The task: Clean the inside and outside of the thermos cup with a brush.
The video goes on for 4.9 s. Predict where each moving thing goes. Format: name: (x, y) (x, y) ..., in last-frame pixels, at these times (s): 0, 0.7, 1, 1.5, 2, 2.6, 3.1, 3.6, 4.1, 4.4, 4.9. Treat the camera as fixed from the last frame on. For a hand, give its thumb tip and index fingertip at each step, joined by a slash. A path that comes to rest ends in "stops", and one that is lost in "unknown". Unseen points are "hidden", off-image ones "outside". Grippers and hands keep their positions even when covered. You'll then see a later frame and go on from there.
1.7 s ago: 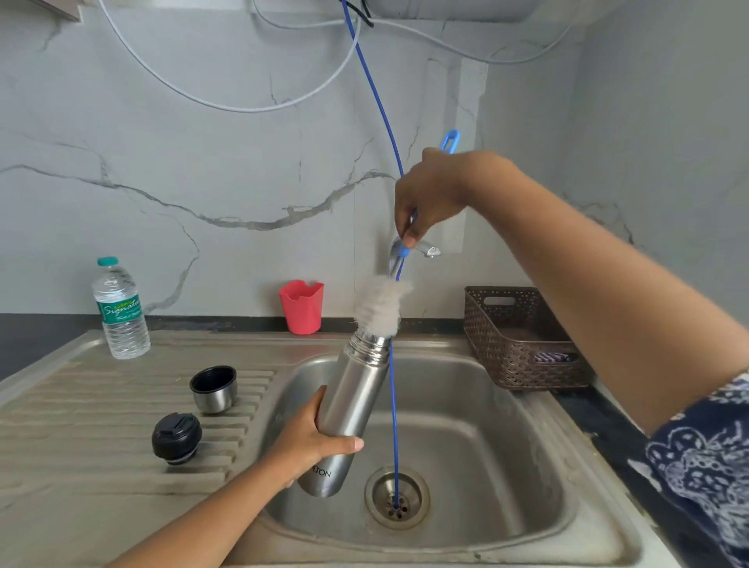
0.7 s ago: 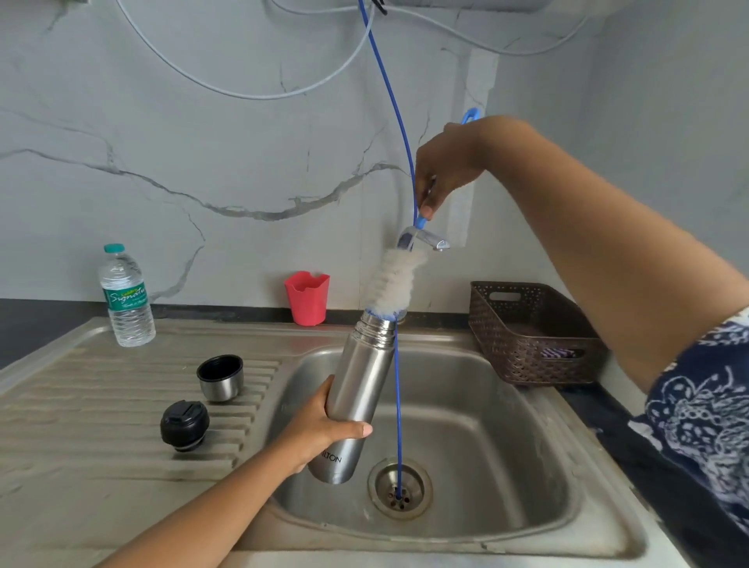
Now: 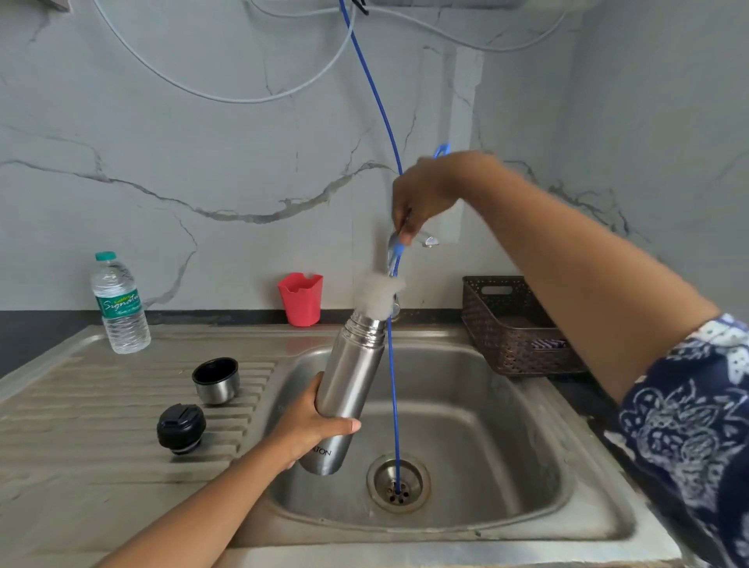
blue and white bottle brush: (385, 278) (376, 321) (379, 305) (390, 265) (382, 306) (392, 272) (380, 310) (390, 264) (387, 293) (411, 247) (385, 316)
right hand: (401, 242)/(401, 237) (379, 301)/(380, 294) (389, 276)/(391, 268) (406, 233)/(411, 224) (389, 278)/(392, 270) (407, 239)/(415, 235) (387, 285)/(392, 278) (406, 237)/(412, 229) (400, 263)/(403, 252) (430, 213)/(436, 208) (393, 292)/(398, 283)

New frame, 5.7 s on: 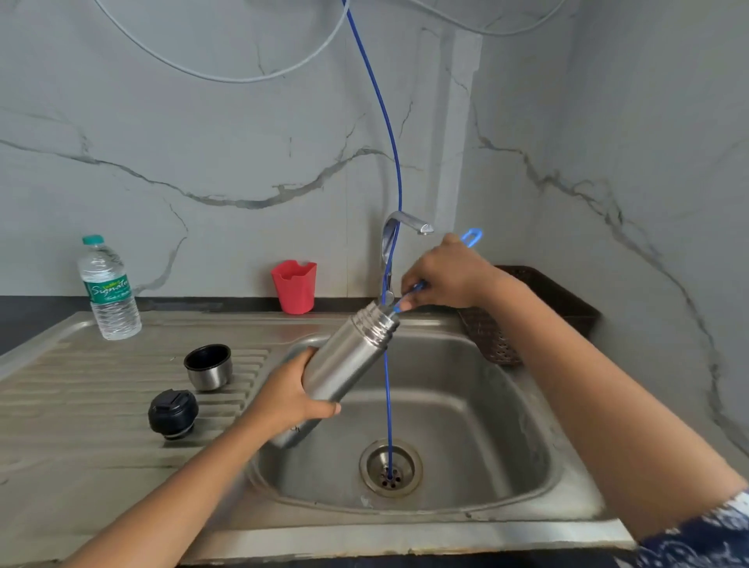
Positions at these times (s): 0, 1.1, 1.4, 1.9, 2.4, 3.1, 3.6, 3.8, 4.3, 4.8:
stainless steel thermos: (334, 370) (289, 355) (291, 361) (285, 355) (289, 351) (271, 359) (281, 349) (278, 348) (280, 360) (287, 357)
blue and white bottle brush: (394, 310) (385, 359) (385, 350) (378, 349) (387, 363) (404, 348) (387, 364) (418, 365) (408, 344) (388, 355)
left hand: (343, 413)/(330, 355) (261, 391)/(285, 327) (279, 399)/(292, 332) (267, 395)/(281, 327) (271, 364)/(284, 319) (257, 391)/(267, 331) (263, 368)/(279, 317) (258, 365)/(273, 314) (270, 394)/(278, 335) (274, 397)/(288, 334)
right hand: (395, 305)/(401, 295) (398, 355)/(410, 372) (415, 348)/(419, 343) (408, 354)/(409, 341) (407, 355)/(422, 381) (468, 339)/(457, 324) (417, 352)/(442, 388) (452, 353)/(479, 389) (450, 338)/(454, 331) (396, 351)/(417, 367)

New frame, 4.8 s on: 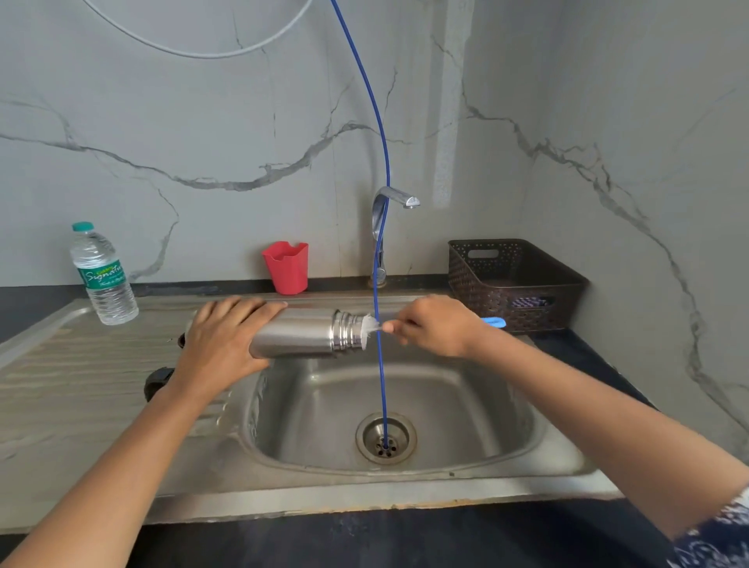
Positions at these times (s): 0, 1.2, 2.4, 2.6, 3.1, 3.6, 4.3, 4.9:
stainless steel thermos: (276, 333) (289, 328) (291, 330) (278, 329) (270, 331) (283, 344) (278, 336) (261, 320)
blue and white bottle brush: (374, 327) (386, 349) (384, 317) (370, 313) (366, 327) (370, 326) (370, 347) (357, 320)
left hand: (265, 371)/(276, 310) (271, 342)/(283, 295) (281, 368)/(287, 305) (266, 369)/(272, 305) (259, 355)/(266, 297) (260, 392)/(285, 334) (262, 354)/(274, 305) (240, 354)/(252, 291)
right hand: (381, 322)/(403, 338) (401, 335)/(428, 366) (399, 311)/(399, 296) (381, 307)/(393, 304) (371, 320)/(391, 329) (381, 316)/(393, 310) (374, 331)/(371, 351) (376, 316)/(385, 331)

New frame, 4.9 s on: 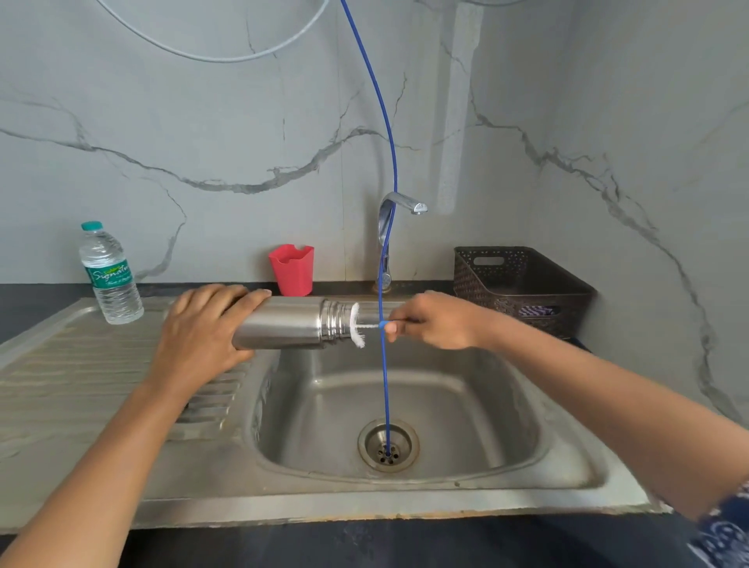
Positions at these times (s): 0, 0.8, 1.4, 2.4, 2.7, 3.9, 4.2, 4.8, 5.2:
stainless steel thermos: (267, 323) (220, 320) (220, 319) (198, 285) (186, 266) (187, 265) (186, 267) (209, 276) (259, 305)
blue and white bottle brush: (363, 326) (399, 309) (398, 312) (420, 295) (404, 265) (310, 214) (313, 206) (342, 167) (427, 201)
left hand: (244, 357)/(258, 294) (204, 354)/(211, 291) (206, 351)/(210, 288) (211, 330)/(175, 267) (217, 310)/(168, 257) (219, 287)/(197, 260) (216, 287)/(200, 262) (231, 293)/(222, 272) (275, 319)/(268, 301)
right hand: (382, 322)/(391, 337) (421, 305)/(427, 324) (378, 314)/(407, 313) (422, 279)/(409, 278) (415, 260)/(433, 256) (333, 190)/(334, 199) (332, 177)/(334, 187) (366, 146)/(366, 157) (457, 213)/(434, 199)

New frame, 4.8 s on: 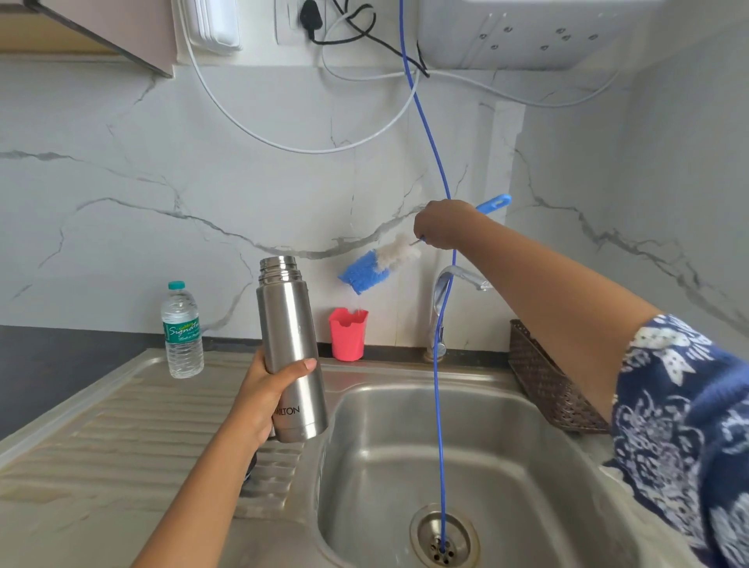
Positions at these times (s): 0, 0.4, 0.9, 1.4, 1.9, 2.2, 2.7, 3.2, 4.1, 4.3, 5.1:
stainless steel thermos: (289, 347) (333, 378) (362, 416) (367, 416) (366, 416) (368, 409) (369, 410) (345, 394) (355, 378) (366, 382) (354, 399)
blue and white bottle brush: (412, 246) (505, 286) (520, 378) (509, 372) (545, 387) (561, 392) (521, 395) (542, 390) (525, 398) (518, 394) (522, 380)
left hand: (313, 367)/(296, 341) (354, 396)/(336, 372) (380, 429)/(370, 407) (386, 429)/(375, 406) (384, 446)/(361, 393) (375, 434)/(361, 373) (351, 468)/(349, 403) (355, 424)/(333, 373) (344, 432)/(336, 370) (362, 430)/(350, 369) (351, 417)/(367, 407)
right hand: (436, 228)/(435, 238) (537, 300)/(511, 284) (569, 424)/(534, 381) (558, 420)/(524, 377) (600, 421)/(559, 390) (603, 397)/(556, 375) (563, 399)/(522, 387) (588, 404)/(549, 386) (549, 407)/(523, 392) (539, 405)/(516, 390) (543, 396)/(523, 382)

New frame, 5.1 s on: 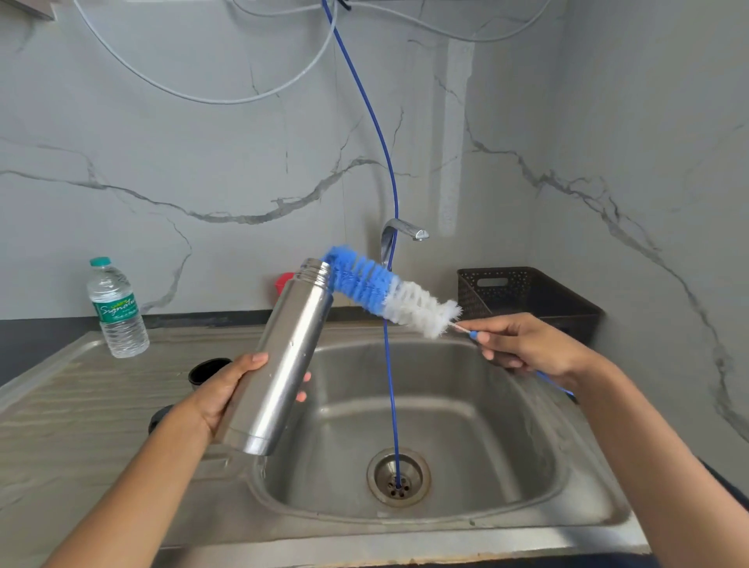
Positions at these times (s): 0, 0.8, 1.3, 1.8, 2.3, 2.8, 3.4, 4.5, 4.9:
stainless steel thermos: (283, 355) (291, 357) (283, 359) (295, 351) (291, 335) (296, 336) (293, 346) (227, 310) (198, 312)
blue and white bottle brush: (449, 321) (452, 326) (439, 322) (454, 326) (450, 330) (437, 341) (423, 318) (383, 276) (330, 253)
left hand: (272, 371)/(304, 362) (274, 375)/(319, 365) (288, 359)/(326, 372) (297, 369)/(303, 362) (306, 361)/(266, 312) (296, 388)/(273, 328) (305, 371)/(276, 316) (255, 323)/(223, 306) (214, 315)/(213, 315)
right hand: (468, 334)/(451, 323) (478, 338)/(457, 329) (466, 335)/(444, 325) (480, 338)/(459, 327) (470, 341)/(450, 332) (456, 351)/(438, 344) (454, 341)/(425, 309) (411, 285)/(391, 277) (352, 246)/(347, 247)

